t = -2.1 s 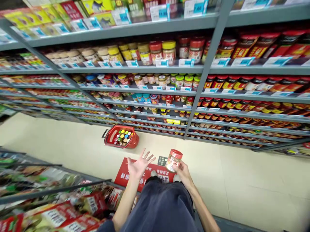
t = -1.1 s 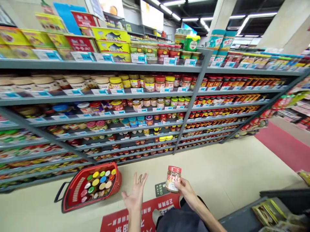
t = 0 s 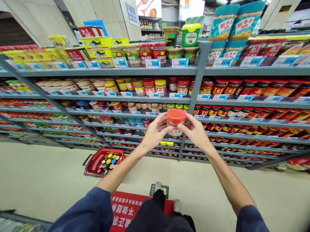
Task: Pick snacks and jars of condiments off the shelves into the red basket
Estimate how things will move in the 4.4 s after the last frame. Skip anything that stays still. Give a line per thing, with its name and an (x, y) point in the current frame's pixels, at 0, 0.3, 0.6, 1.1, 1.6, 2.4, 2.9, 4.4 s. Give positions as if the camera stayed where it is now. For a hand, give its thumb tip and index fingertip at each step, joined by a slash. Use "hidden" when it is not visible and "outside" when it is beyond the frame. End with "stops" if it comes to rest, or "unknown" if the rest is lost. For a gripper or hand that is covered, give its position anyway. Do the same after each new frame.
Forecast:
red-lidded jar with red and white label: (176, 122) (170, 91) (169, 86) (173, 86) stops
left hand: (174, 127)/(170, 112) (168, 98)/(167, 86) (168, 91)/(167, 79) (169, 91)/(170, 80) (175, 90)/(171, 83) (170, 87)/(171, 81) (170, 87)/(171, 81) (176, 87)/(176, 84)
right hand: (178, 125)/(178, 110) (169, 95)/(175, 78) (169, 91)/(175, 76) (173, 91)/(176, 79) (175, 90)/(175, 81) (179, 85)/(178, 79) (180, 84)/(180, 84) (177, 83)/(180, 85)

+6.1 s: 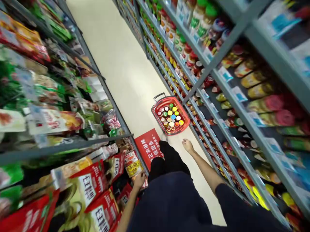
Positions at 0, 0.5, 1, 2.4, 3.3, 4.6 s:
small red-lidded jar with purple label: hidden (176, 122) (179, 125) outside outside outside
left hand: (147, 171)/(147, 173) (142, 152)/(142, 156) (154, 133)/(155, 134) outside outside outside
right hand: (180, 141)/(182, 140) (175, 123)/(176, 120) (180, 126)/(182, 124) unknown

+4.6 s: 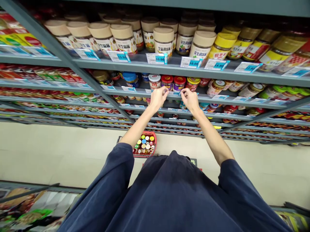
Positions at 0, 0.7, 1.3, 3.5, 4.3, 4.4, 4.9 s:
yellow-lidded jar with red label: (152, 139) (152, 139) (152, 139) (152, 138) (137, 135) (139, 132) (189, 146)
left hand: (168, 92)/(168, 91) (171, 90)/(169, 90) (169, 87)/(169, 80) (148, 176)/(152, 178) (136, 143)/(135, 133) (139, 142)/(137, 131) (189, 161)/(182, 142)
right hand: (181, 93)/(180, 93) (178, 89)/(180, 93) (178, 90)/(177, 79) (151, 140)/(150, 137) (135, 128)/(139, 129) (138, 126)/(140, 124) (192, 152)/(196, 135)

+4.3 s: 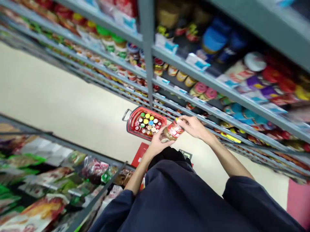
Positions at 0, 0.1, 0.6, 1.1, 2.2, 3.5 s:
yellow-lidded jar with red label: (173, 130) (186, 132) (273, 193) outside outside (286, 96)
left hand: (174, 142)/(170, 126) (183, 146)/(177, 127) (251, 198)/(244, 169) (296, 174)/(306, 151) (302, 117)/outside (269, 104)/(265, 102)
right hand: (178, 122)/(177, 123) (192, 127)/(189, 121) (269, 197)/(276, 173) outside (295, 116)/outside (281, 112)/(275, 107)

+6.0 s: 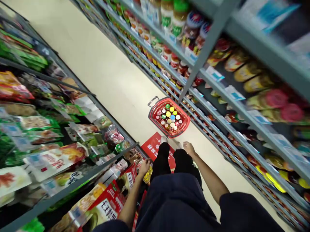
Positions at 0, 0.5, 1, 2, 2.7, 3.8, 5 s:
left hand: (153, 155)/(153, 156) (148, 160)/(149, 162) (156, 139)/(157, 139) unknown
right hand: (181, 143)/(182, 142) (170, 126)/(172, 122) (172, 132)/(174, 127) unknown

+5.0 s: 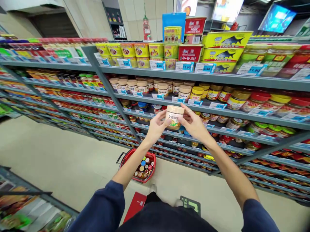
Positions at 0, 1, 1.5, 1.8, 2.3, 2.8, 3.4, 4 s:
beige-lidded sesame paste jar: (174, 117) (147, 105) (146, 106) (148, 112) (146, 86) (151, 87) stops
left hand: (172, 120)/(170, 110) (139, 109)/(145, 99) (138, 110)/(144, 100) (142, 118)/(147, 106) (140, 90)/(141, 80) (146, 88)/(148, 80) (152, 87)/(154, 87) (153, 95)/(155, 95)
right hand: (178, 119)/(180, 103) (142, 111)/(153, 92) (142, 110)/(151, 95) (142, 117)/(149, 103) (143, 94)/(146, 77) (149, 92)/(152, 80) (158, 87)/(162, 80) (160, 93)/(164, 96)

